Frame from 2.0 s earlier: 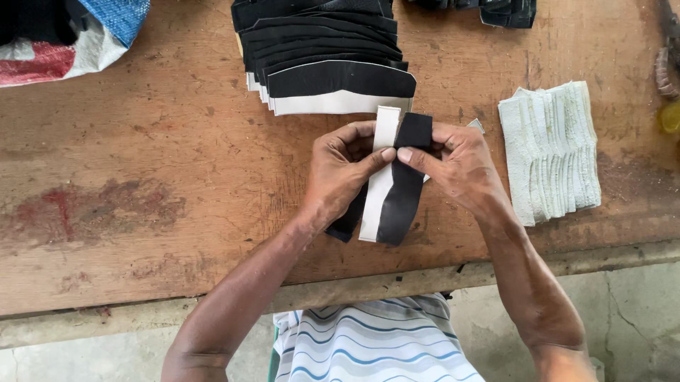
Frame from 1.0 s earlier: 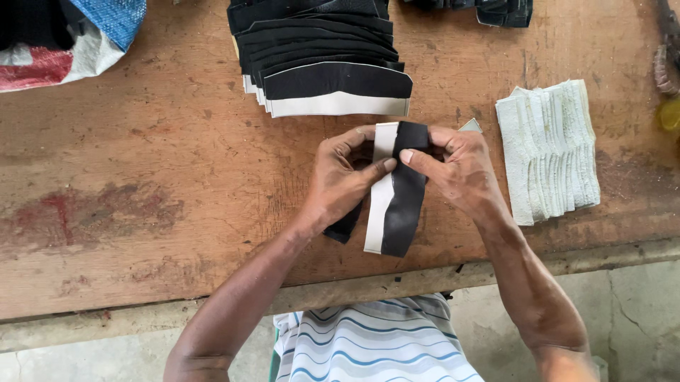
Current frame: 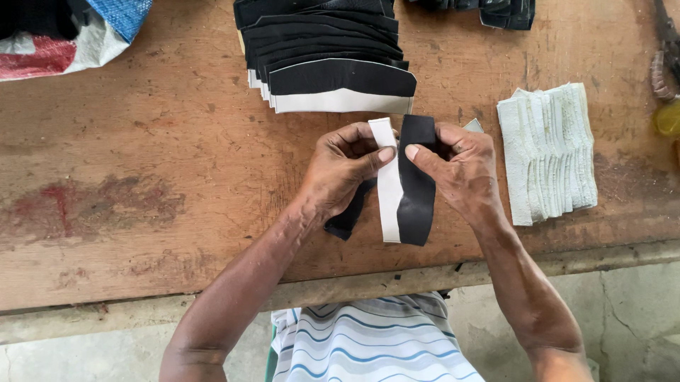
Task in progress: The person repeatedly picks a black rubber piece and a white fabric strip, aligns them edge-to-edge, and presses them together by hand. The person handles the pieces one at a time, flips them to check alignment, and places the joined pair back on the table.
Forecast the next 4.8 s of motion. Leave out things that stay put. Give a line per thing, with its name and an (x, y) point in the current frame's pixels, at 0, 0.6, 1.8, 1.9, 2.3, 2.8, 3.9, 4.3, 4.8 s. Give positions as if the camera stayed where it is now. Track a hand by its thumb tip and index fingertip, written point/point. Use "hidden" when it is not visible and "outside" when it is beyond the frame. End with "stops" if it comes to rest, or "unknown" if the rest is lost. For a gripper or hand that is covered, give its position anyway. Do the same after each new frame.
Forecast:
joined black and white piece: (405, 183) (404, 183) (407, 183) (408, 182) (407, 186) (406, 186) (404, 190) (404, 194) (398, 197)
left hand: (390, 152)/(387, 140) (388, 155)/(384, 138) (397, 152)/(398, 137) (396, 146)/(400, 138) (398, 140)/(400, 139) (391, 136)/(400, 137) (395, 143)/(398, 137) stops

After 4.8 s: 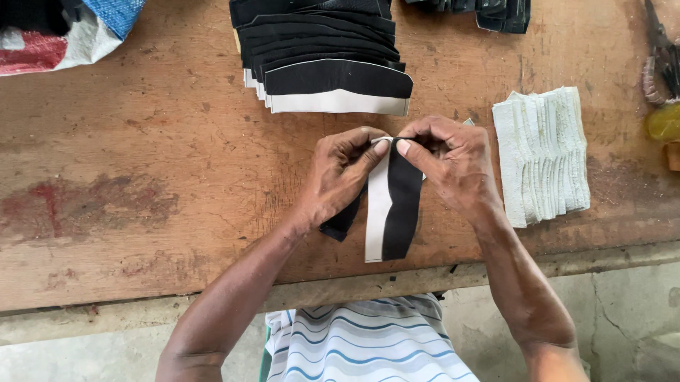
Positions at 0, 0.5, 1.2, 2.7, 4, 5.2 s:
joined black and white piece: (393, 198) (390, 199) (389, 162) (331, 95) stops
black rubber piece: (344, 219) (344, 219) (344, 219) (361, 189) (388, 148) (391, 144)
white fabric strip: (469, 123) (469, 123) (469, 123) (417, 170) (429, 150) (420, 155)
left hand: (387, 146)/(393, 145) (387, 149)/(391, 140) (377, 135)/(377, 122) (372, 178)/(351, 167) (389, 161)/(392, 126) (391, 166)/(394, 137)
right hand: (401, 144)/(400, 141) (399, 141)/(397, 142) (391, 183)/(404, 153) (445, 146)/(442, 135) (436, 159)/(437, 138) (420, 159)/(422, 149)

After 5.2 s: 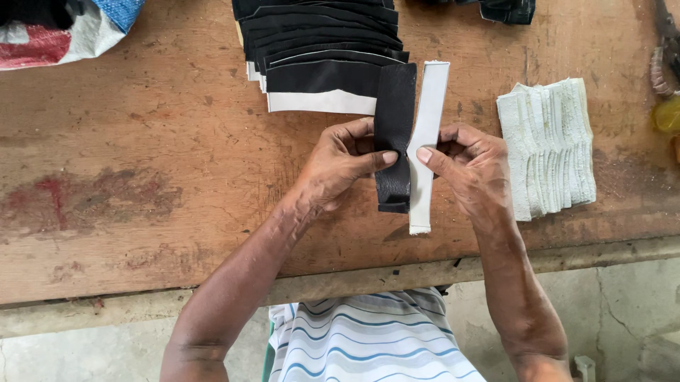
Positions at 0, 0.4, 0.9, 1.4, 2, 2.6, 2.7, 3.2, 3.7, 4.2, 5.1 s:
black rubber piece: (394, 138) (395, 139) (393, 141) (391, 142) (387, 140) (381, 148) (381, 154) (381, 162) (382, 160) (381, 162) (386, 173)
white fabric strip: (424, 147) (423, 148) (419, 154) (417, 158) (411, 161) (408, 161) (407, 163) (409, 164) (408, 170) (406, 172) (410, 183)
right hand: (423, 153)/(426, 143) (419, 155)/(424, 143) (414, 157)/(420, 149) (413, 159)/(420, 155) (409, 163)/(412, 151) (406, 159)/(406, 149) (405, 161)/(404, 152) (408, 158)/(408, 152) (411, 156)/(413, 148) (409, 154)/(409, 146) (419, 146)/(419, 135)

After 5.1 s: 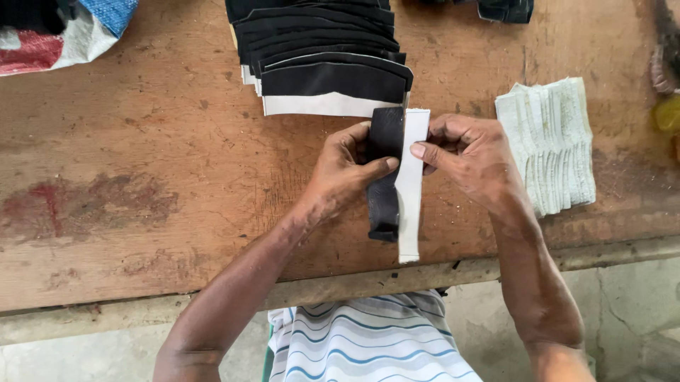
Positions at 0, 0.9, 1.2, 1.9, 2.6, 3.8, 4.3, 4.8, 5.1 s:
left hand: (398, 162)/(398, 135) (396, 164)/(396, 137) (395, 161)/(392, 136) (392, 159)/(392, 134) (389, 149)/(388, 131) (397, 158)/(394, 138) (394, 156)/(393, 133) stops

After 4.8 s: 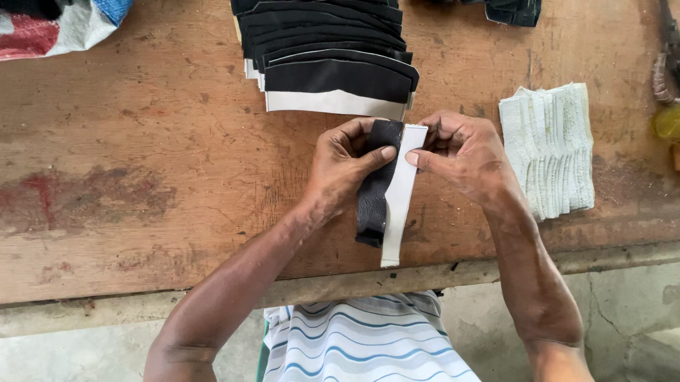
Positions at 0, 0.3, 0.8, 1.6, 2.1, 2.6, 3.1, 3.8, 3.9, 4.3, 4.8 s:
black rubber piece: (376, 184) (378, 185) (374, 185) (373, 184) (371, 187) (370, 188) (374, 189) (375, 189) (377, 192) (399, 188) (434, 184)
white fabric strip: (399, 194) (403, 196) (397, 195) (397, 194) (394, 197) (394, 199) (398, 199) (400, 198) (401, 201) (430, 176) (427, 155)
left hand: (392, 153)/(391, 131) (393, 153)/(390, 131) (395, 152)/(391, 129) (395, 154)/(391, 126) (392, 148)/(389, 124) (388, 142)/(386, 120) (388, 139)/(383, 118) (392, 144)/(395, 126) (393, 144)/(396, 130) (373, 129)/(373, 123) (405, 192)/(415, 149)
right hand: (411, 157)/(414, 136) (410, 156)/(410, 133) (407, 153)/(409, 136) (412, 144)/(412, 133) (409, 148)/(412, 138) (410, 141)/(407, 137) (413, 140)/(408, 136) (406, 140)/(403, 137) (406, 141)/(407, 139) (447, 125)/(434, 116) (453, 152)/(453, 130)

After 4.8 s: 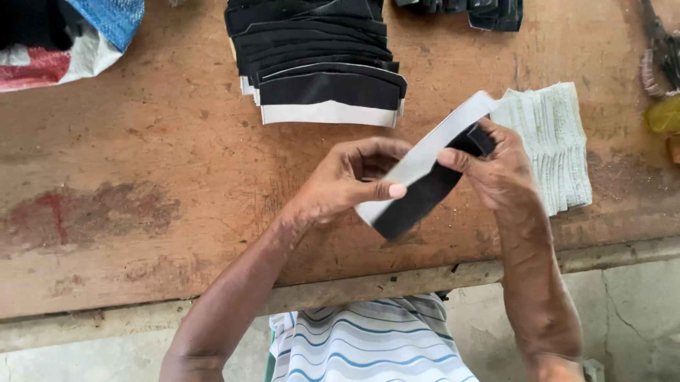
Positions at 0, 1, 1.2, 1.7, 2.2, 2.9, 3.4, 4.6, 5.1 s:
black rubber piece: (430, 187) (411, 188) (408, 191) (405, 190) (400, 183) (406, 175) stops
white fabric strip: (422, 159) (385, 176) (382, 181) (379, 180) (370, 184) (382, 162) (385, 160) (383, 161) (381, 164)
left hand: (401, 196)/(409, 154) (392, 169)/(391, 147) (393, 173)/(395, 151) (390, 177)/(389, 157) (389, 163)/(384, 146) (390, 169)/(386, 149) (390, 171)/(387, 150) (393, 173)/(394, 147) (393, 175)/(394, 154)
right hand: (448, 155)/(447, 133) (411, 161)/(426, 150) (411, 182)/(416, 159) (404, 180)/(415, 159) (402, 164)/(416, 148) (404, 171)/(411, 143) (402, 172)/(409, 143) (414, 165)/(414, 151) (408, 167)/(406, 147)

